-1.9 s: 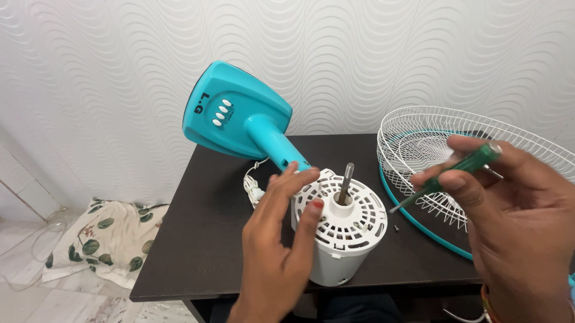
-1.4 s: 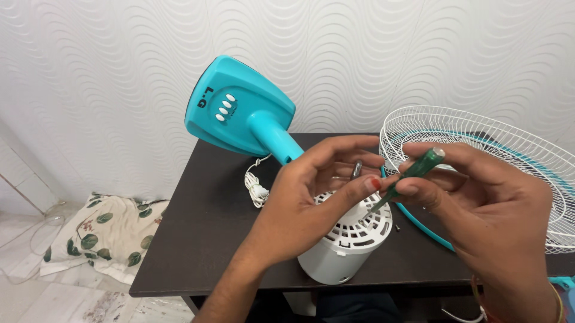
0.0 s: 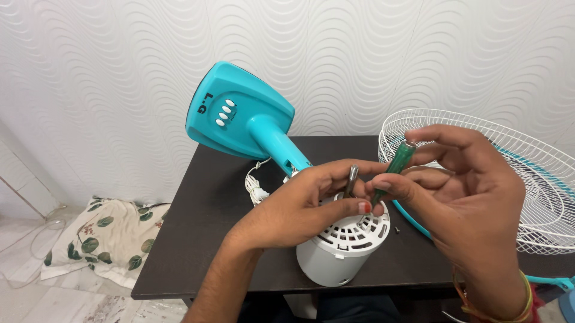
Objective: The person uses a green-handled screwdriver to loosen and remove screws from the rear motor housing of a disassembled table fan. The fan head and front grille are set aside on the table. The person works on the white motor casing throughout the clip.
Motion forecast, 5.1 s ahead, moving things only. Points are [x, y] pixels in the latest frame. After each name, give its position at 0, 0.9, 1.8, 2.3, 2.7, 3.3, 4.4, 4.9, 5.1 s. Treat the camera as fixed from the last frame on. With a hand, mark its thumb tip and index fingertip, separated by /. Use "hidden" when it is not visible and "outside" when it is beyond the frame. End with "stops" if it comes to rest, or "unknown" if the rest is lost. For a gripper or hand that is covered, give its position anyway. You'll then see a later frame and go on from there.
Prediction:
left hand: [368, 204]/[388, 167] [370, 206]/[382, 186] [368, 209]/[371, 201] [371, 210]/[373, 200] stops
right hand: [394, 175]/[414, 134] [393, 156]/[407, 150] [391, 164]/[393, 149] [406, 172]/[396, 148] [393, 183]/[420, 154] [397, 167]/[411, 147] [391, 170]/[415, 141] [394, 179]/[404, 142] [396, 179]/[406, 138]

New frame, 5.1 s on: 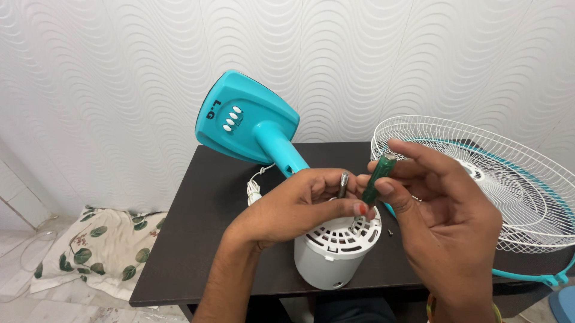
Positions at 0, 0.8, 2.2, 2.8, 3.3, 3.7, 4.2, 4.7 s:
right hand: [386, 184]/[394, 145] [374, 181]/[406, 146] [375, 182]/[394, 144] [382, 182]/[386, 142] [369, 186]/[391, 145] [377, 188]/[391, 146] stops

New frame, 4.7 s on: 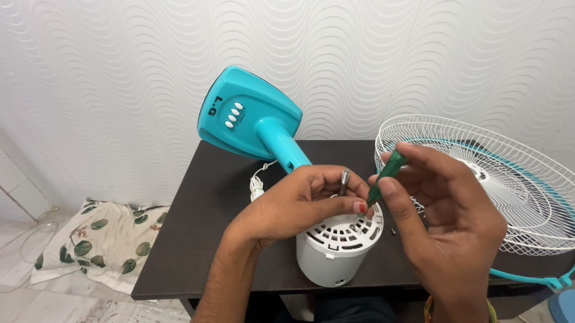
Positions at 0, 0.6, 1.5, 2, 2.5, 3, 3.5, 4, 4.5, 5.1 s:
left hand: [362, 205]/[370, 201] [364, 204]/[378, 196] [363, 205]/[377, 198] [363, 212]/[371, 197] [361, 210]/[372, 197] [360, 210]/[375, 190] [362, 210]/[374, 192] [361, 208]/[374, 196] [360, 214]/[369, 198] [360, 208]/[373, 195]
right hand: [385, 181]/[404, 144] [391, 183]/[407, 145] [391, 182]/[405, 144] [388, 184]/[405, 143] [380, 185]/[408, 142] [390, 183]/[400, 144] [389, 181]/[409, 143] [382, 185]/[411, 145] [380, 190]/[404, 146] [395, 187]/[413, 150]

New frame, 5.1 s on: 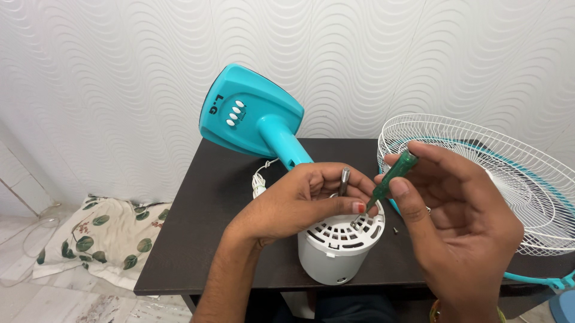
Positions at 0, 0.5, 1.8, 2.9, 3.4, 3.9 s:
left hand: [365, 207]/[377, 194] [366, 214]/[378, 192] [364, 210]/[379, 194] [361, 217]/[377, 194] [356, 217]/[377, 193] [360, 209]/[379, 187]
right hand: [400, 186]/[419, 149] [401, 182]/[419, 146] [405, 184]/[421, 150] [402, 186]/[432, 152] [394, 194]/[417, 157] [403, 181]/[414, 147]

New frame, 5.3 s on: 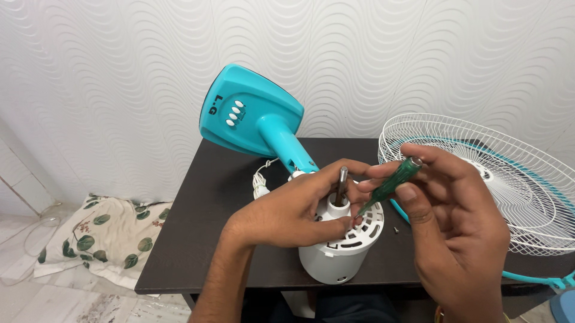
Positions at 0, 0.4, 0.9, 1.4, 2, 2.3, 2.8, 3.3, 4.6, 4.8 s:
green-handled screwdriver: [386, 188] [427, 181] [417, 184] [418, 186] [426, 190] [425, 190] [403, 230] [398, 227] [441, 234] [463, 248]
small metal screw: hidden [353, 223] [356, 226] [360, 228] hidden hidden hidden hidden [384, 219] [409, 228]
left hand: [348, 230]/[371, 177] [338, 228]/[375, 175] [351, 221]/[380, 175] [354, 230]/[384, 171] [353, 218]/[378, 177] [357, 227]/[376, 159] [357, 195]/[357, 151] [366, 194]/[364, 150] [368, 195]/[369, 153] [367, 195]/[368, 154]
right hand: [407, 186]/[407, 149] [455, 175]/[465, 136] [436, 175]/[448, 142] [434, 177]/[451, 143] [443, 180]/[451, 144] [442, 180]/[450, 145] [353, 230]/[366, 226] [362, 231]/[368, 230] [396, 230]/[395, 218] [419, 236]/[417, 234]

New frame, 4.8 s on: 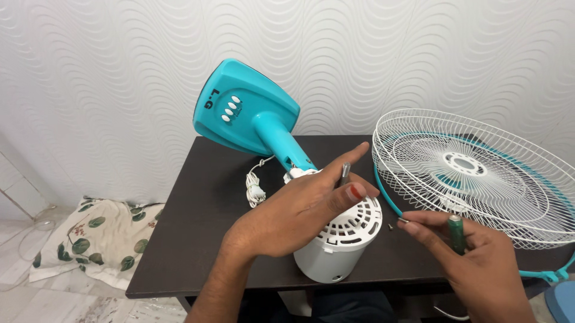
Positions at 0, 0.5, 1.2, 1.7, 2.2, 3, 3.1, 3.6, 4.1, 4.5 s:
green-handled screwdriver: [457, 239] [419, 242] [416, 235] [425, 235] [390, 265] [381, 256] [380, 252] [396, 232] [406, 224] [410, 221]
teal and white table fan body: [288, 153] [288, 153] [288, 153] [288, 153] [288, 153] [287, 156] [282, 155] [266, 161] [249, 174] [244, 182]
left hand: [357, 188]/[359, 147] [360, 188]/[362, 149] [361, 190]/[362, 149] [354, 181]/[359, 136] [268, 165]/[332, 121] [276, 166]/[297, 146] [275, 170]/[291, 146] [266, 178]/[272, 145] [251, 188]/[248, 156] [246, 195]/[238, 160]
right hand: [413, 228]/[411, 226] [402, 236]/[402, 232] [400, 227]/[399, 221] [400, 222]/[405, 217] [317, 261]/[391, 198] [318, 247]/[354, 193] [322, 248]/[357, 192] [342, 242]/[362, 188] [354, 235]/[370, 182] [361, 230]/[376, 178]

